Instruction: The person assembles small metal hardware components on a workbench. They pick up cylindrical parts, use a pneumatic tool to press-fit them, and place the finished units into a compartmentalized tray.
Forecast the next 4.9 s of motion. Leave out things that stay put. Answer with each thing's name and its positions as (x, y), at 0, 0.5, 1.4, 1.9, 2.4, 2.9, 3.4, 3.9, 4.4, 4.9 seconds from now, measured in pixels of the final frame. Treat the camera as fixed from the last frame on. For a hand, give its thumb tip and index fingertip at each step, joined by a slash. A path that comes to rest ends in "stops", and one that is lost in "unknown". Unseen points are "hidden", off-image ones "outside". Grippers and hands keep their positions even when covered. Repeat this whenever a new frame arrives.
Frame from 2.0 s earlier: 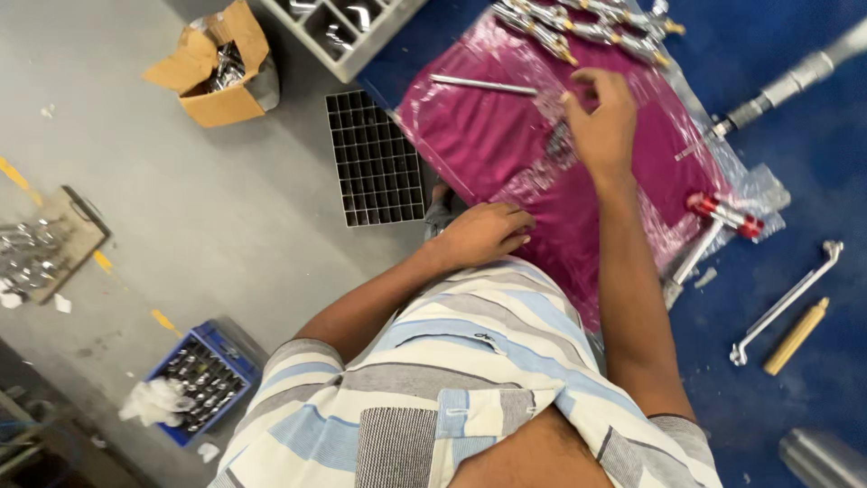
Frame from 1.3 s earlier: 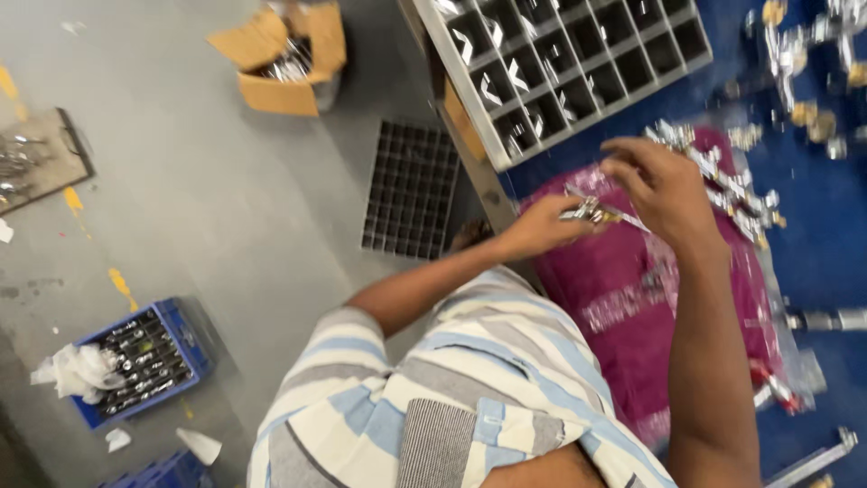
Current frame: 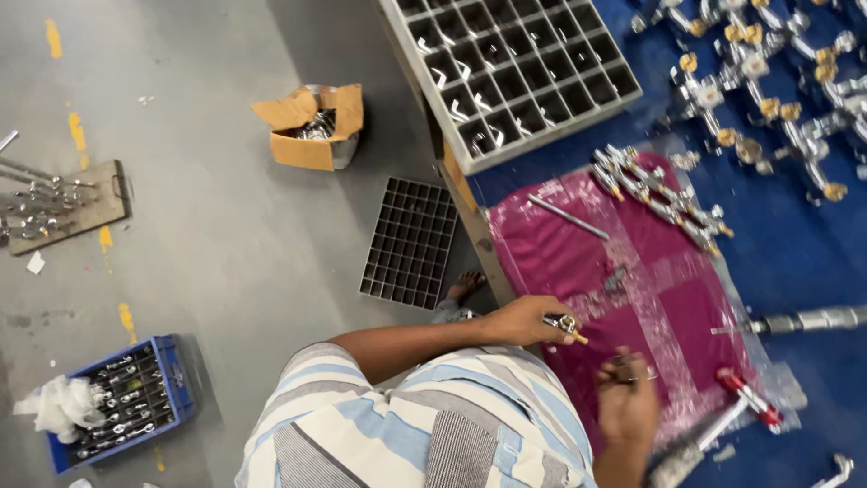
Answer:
chrome valve body with brass stem: (564, 325) (629, 339) (636, 373) (650, 406) (656, 419) (699, 402) (706, 405) (647, 369) (640, 382) (646, 375)
chrome lever tap handle: (626, 371) (672, 384) (648, 388) (646, 419) (643, 430) (690, 426) (686, 416) (628, 389) (633, 399) (636, 395)
red-headed mallet: (725, 420) (725, 420) (725, 420) (725, 420) (725, 420) (725, 420) (725, 420) (700, 443) (693, 485) (654, 443)
left hand: (569, 340)/(578, 324) (627, 358)/(653, 339) (623, 369)/(674, 375) (638, 407)/(678, 417) (634, 416)/(692, 430) (699, 394)/(703, 398) (676, 439)/(738, 404) (618, 400)/(657, 380) (620, 385)/(662, 363) (618, 394)/(654, 373)
right hand: (647, 360)/(636, 354) (671, 397)/(675, 376) (652, 406)/(657, 380) (645, 433)/(651, 413) (648, 442)/(643, 422) (664, 413)/(716, 433) (655, 412)/(710, 421) (666, 457)/(680, 460) (651, 451)/(633, 456) (634, 451)/(619, 460)

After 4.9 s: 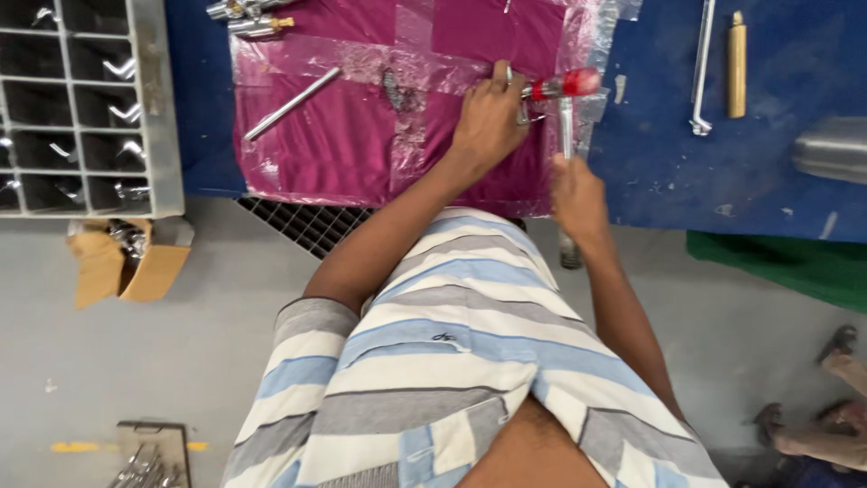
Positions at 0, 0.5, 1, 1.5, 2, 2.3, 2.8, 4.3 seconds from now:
chrome valve body with brass stem: (512, 84) (475, 30) (446, 28) (416, 147) (473, 173) (498, 172) stops
chrome lever tap handle: (523, 108) (484, 51) (455, 56) (427, 173) (475, 190) (498, 190) stops
pneumatic screwdriver with blue hose: outside outside outside (796, 107) (696, 275) (603, 268) (572, 216) (529, 193)
left hand: (513, 125)/(514, 75) (485, 68)/(471, 15) (459, 66)/(447, 18) (417, 143)/(435, 159) (481, 147)/(486, 172) (501, 150)/(506, 173) (511, 153)/(518, 176) (499, 140)/(513, 171)
right hand: (562, 155)/(563, 168) (593, 48)/(610, 27) outside (707, 135)/(711, 101) (599, 248)/(609, 236) (584, 230)/(590, 229) (564, 188)/(568, 189) (516, 174)/(528, 180)

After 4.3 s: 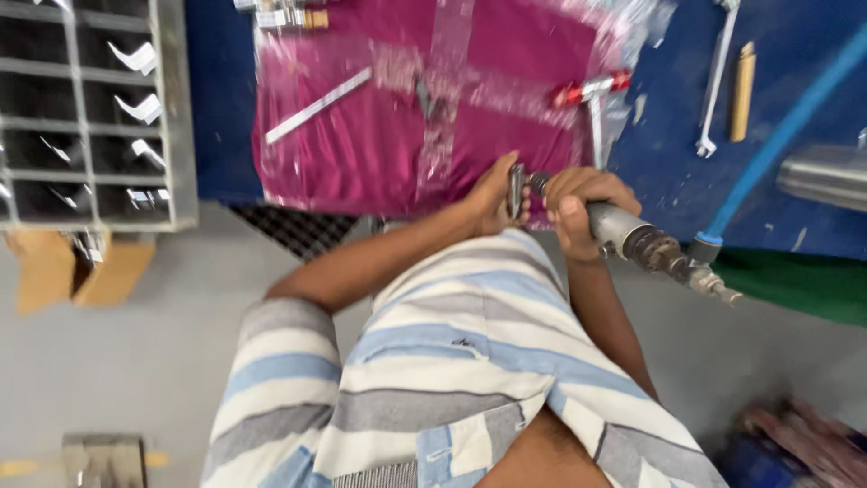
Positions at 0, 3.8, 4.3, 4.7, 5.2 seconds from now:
pneumatic screwdriver with blue hose: (610, 224) outside stops
chrome lever tap handle: hidden hidden hidden (129, 119) (119, 89)
left hand: (513, 150)/(525, 180) (460, 217)/(459, 199) (371, 219)/(367, 201) (290, 264)/(280, 242) (338, 170)/(328, 143)

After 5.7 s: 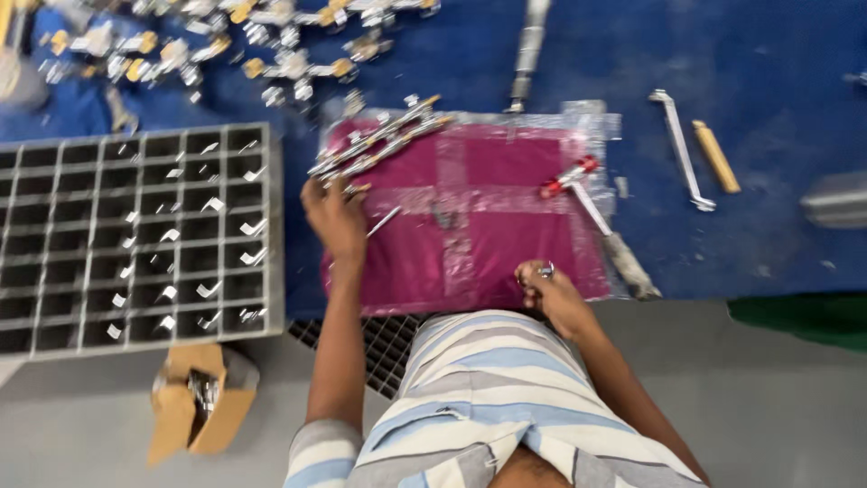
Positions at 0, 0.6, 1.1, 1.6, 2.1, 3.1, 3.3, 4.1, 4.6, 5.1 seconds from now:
pneumatic screwdriver with blue hose: (530, 45) (530, 45) hidden hidden hidden hidden hidden (536, 131) (708, 260) (659, 304)
chrome valve body with brass stem: (345, 188) (501, 263) (579, 276) (574, 278) (532, 244) (547, 232) (533, 231) (459, 264) (515, 276) (551, 278)
chrome lever tap handle: (543, 272) (582, 280) (604, 273) (592, 277) (545, 263) (553, 248) (539, 248) (470, 278) (520, 291) (556, 294)
left hand: (359, 194)/(341, 179) (515, 269)/(508, 247) (563, 281)/(585, 258) (568, 290)/(582, 262) (524, 244)/(540, 237) (568, 263)/(563, 217) (544, 260)/(538, 225) (452, 247)/(478, 250) (514, 258)/(528, 275) (547, 259)/(560, 276)
right hand: (528, 267)/(520, 270) (592, 286)/(585, 277) (615, 273)/(600, 262) (599, 274)/(583, 264) (532, 280)/(547, 247) (588, 240)/(600, 212) (582, 213)/(594, 197) (541, 118)/(513, 121) (662, 248)/(659, 257) (614, 281)/(617, 282)

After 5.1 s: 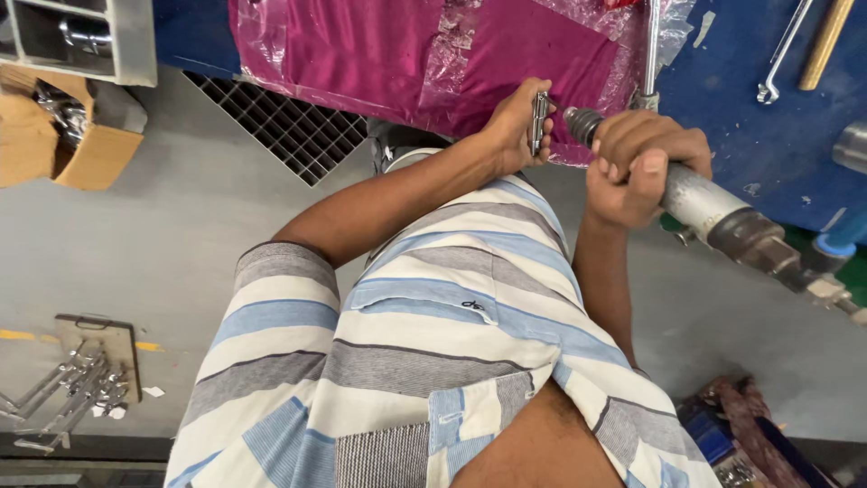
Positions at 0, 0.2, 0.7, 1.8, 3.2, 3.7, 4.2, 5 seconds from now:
pneumatic screwdriver with blue hose: (688, 198) (682, 183) (681, 182) (618, 173) outside stops
chrome valve body with brass stem: (540, 108) (547, 111) (549, 116) (526, 113) outside hidden hidden hidden
chrome lever tap handle: (536, 129) (542, 131) (545, 136) (521, 134) (726, 6) hidden hidden hidden
left hand: (547, 82)/(551, 108) (552, 86)/(554, 112) (557, 91)/(557, 119) (534, 78)/(538, 107) (705, 1)/outside outside (519, 70)/(515, 45) (427, 104)/(421, 71)
right hand: (650, 150)/(648, 152) (648, 140)/(645, 142) (645, 140)/(641, 145) (573, 139)/(580, 144) (716, 25)/(740, 6) unknown

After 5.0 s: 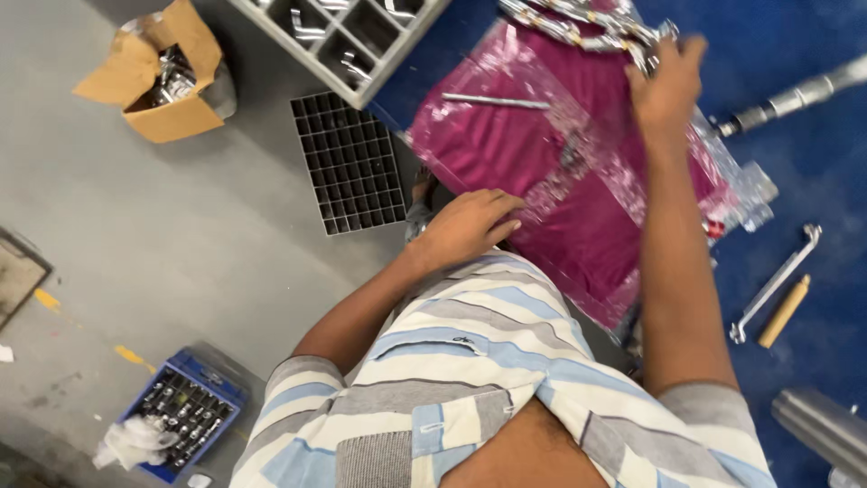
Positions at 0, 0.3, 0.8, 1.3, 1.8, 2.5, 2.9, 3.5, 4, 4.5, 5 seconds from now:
chrome valve body with brass stem: (646, 57) (532, 153) (411, 197) (419, 176) (565, 221) (644, 315) (621, 308) (600, 283) (618, 254) (618, 243) (623, 271)
chrome lever tap handle: hidden hidden hidden outside (594, 301) (648, 320) (624, 316) (583, 275) (626, 276) (642, 306) (633, 298)
left hand: (517, 229)/(522, 207) (505, 157)/(512, 146) (419, 175)/(425, 181) (412, 156)/(434, 157) (553, 230)/(570, 213) (617, 309)/(644, 304) (603, 304)/(619, 298) (565, 284)/(591, 270) (603, 248)/(599, 247) (611, 224)/(610, 224) (626, 272)/(620, 263)
right hand: (629, 74)/(656, 48) (549, 157)/(554, 130) outside outside (597, 298)/(599, 285) (657, 331)/(647, 308) (634, 324)/(619, 304) (585, 284)/(577, 264) (606, 288)/(633, 273) (628, 308)/(653, 296) (614, 301)/(641, 284)

